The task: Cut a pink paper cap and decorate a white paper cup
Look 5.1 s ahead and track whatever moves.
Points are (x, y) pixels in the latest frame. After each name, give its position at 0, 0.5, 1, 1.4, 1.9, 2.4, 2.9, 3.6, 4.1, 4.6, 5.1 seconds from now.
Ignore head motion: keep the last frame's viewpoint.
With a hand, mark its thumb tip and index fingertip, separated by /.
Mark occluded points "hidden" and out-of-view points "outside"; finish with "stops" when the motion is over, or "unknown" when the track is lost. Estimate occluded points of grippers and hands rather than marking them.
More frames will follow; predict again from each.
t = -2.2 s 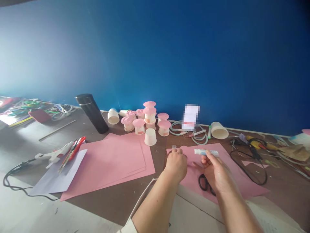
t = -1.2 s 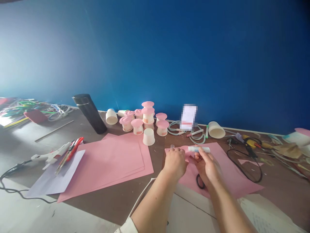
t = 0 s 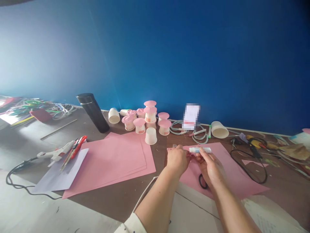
white glue stick: (201, 150) (202, 151) (195, 151) (194, 153) (194, 152) (205, 149) (202, 149) (198, 148) stops
left hand: (192, 156)/(189, 156) (184, 151)/(185, 155) (184, 152)/(184, 156) (183, 153)/(184, 156) (184, 154)/(185, 156) (185, 153)/(185, 157) (197, 154)/(190, 142) (196, 150)/(193, 147) stops
right hand: (200, 148)/(199, 149) (198, 150)/(199, 155) (192, 153)/(191, 153) (191, 154)/(189, 152) (190, 153)/(192, 154) (204, 148)/(205, 147) (204, 147)/(202, 143) (207, 147)/(203, 144) (207, 147)/(203, 146) (206, 147)/(203, 145) (208, 148)/(204, 144)

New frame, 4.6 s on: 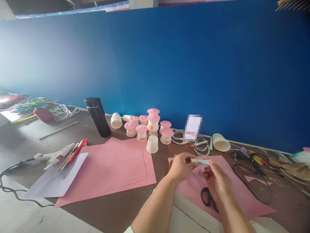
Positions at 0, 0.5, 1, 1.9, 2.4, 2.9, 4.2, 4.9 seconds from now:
white glue stick: (201, 162) (201, 161) (202, 161) (212, 165) (208, 163) hidden (199, 160) (191, 163)
left hand: (198, 163)/(197, 160) (199, 164)/(197, 159) (199, 164)/(197, 159) (186, 170)/(191, 164) (193, 170)/(192, 163) (187, 162)/(188, 165) (186, 163)/(187, 165) (187, 166)/(188, 166)

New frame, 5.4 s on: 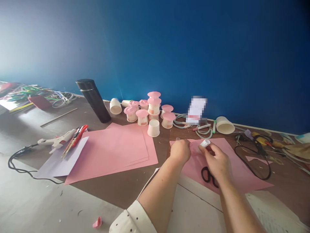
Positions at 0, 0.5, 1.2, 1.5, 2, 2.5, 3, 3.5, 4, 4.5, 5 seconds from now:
white glue stick: (205, 144) (201, 146) (198, 145) (207, 143) (199, 143) (197, 143) (205, 142) (198, 142) (198, 141) (198, 142) (202, 143)
right hand: (201, 146)/(203, 142) (199, 148)/(199, 145) (197, 148)/(196, 144) (204, 145)/(203, 140) (198, 146)/(197, 142) (196, 146)/(195, 142) (202, 144)/(202, 140) (196, 146)/(195, 143) (197, 145)/(195, 142) (197, 147)/(196, 145) (199, 146)/(199, 143)

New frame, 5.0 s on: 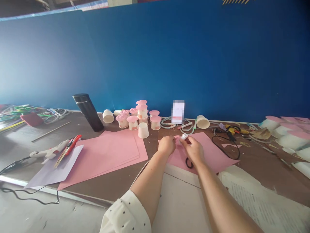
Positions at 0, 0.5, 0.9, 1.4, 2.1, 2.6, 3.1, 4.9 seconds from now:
left hand: (174, 141)/(175, 143) (174, 141)/(175, 143) (174, 140)/(175, 142) (174, 141)/(175, 142) (174, 141)/(175, 143) (173, 142)/(175, 144) (173, 142)/(175, 144) (175, 142)/(177, 137)

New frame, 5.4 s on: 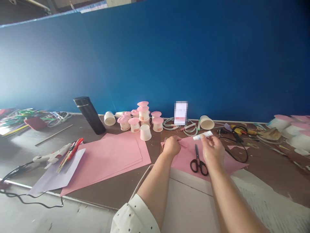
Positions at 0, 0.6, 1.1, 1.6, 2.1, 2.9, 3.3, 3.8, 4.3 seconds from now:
white glue stick: (203, 135) (203, 140) (204, 135) (204, 135) (196, 136) (199, 134) (197, 134) (196, 135) (195, 136)
clear glue stick cap: hidden (166, 140) (166, 140) hidden hidden (185, 134) (186, 134) (187, 135) (186, 137)
left hand: (177, 144)/(181, 140) (190, 150)/(185, 143) (188, 142)/(184, 138) (162, 135)/(162, 135) (168, 138)/(166, 137) (185, 137)/(184, 134) (186, 137)/(185, 134) (186, 138)/(184, 134) (186, 139)/(184, 138)
right hand: (201, 135)/(202, 136) (206, 137)/(205, 139) (206, 138)/(204, 134) (207, 136)/(203, 133) (200, 135)/(197, 135) (196, 133)/(196, 134) (194, 134)/(195, 135) (193, 135)/(194, 135) (191, 136)/(191, 137)

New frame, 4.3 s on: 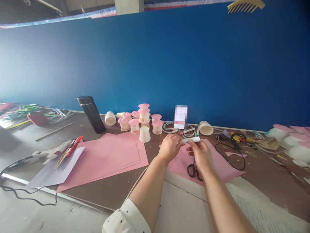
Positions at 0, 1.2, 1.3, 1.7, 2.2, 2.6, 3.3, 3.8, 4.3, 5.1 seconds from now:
white glue stick: (193, 140) (216, 150) stops
clear glue stick cap: (185, 141) (207, 145) (207, 145) hidden hidden hidden hidden hidden hidden hidden
pink paper circle: (184, 149) (181, 148) (181, 148) (190, 134) (192, 131) stops
left hand: (185, 142)/(183, 142) (168, 145)/(169, 144) (168, 144)/(169, 143) (171, 133)/(173, 135) (191, 138)/(186, 141) (189, 137)/(185, 141) (187, 137)/(184, 140) (187, 137)/(184, 141) stops
right hand: (190, 140)/(190, 141) (184, 148)/(189, 143) (185, 146)/(189, 143) (199, 138)/(200, 136) (199, 139)/(200, 138) (195, 139)/(196, 139) (193, 139)/(193, 140) stops

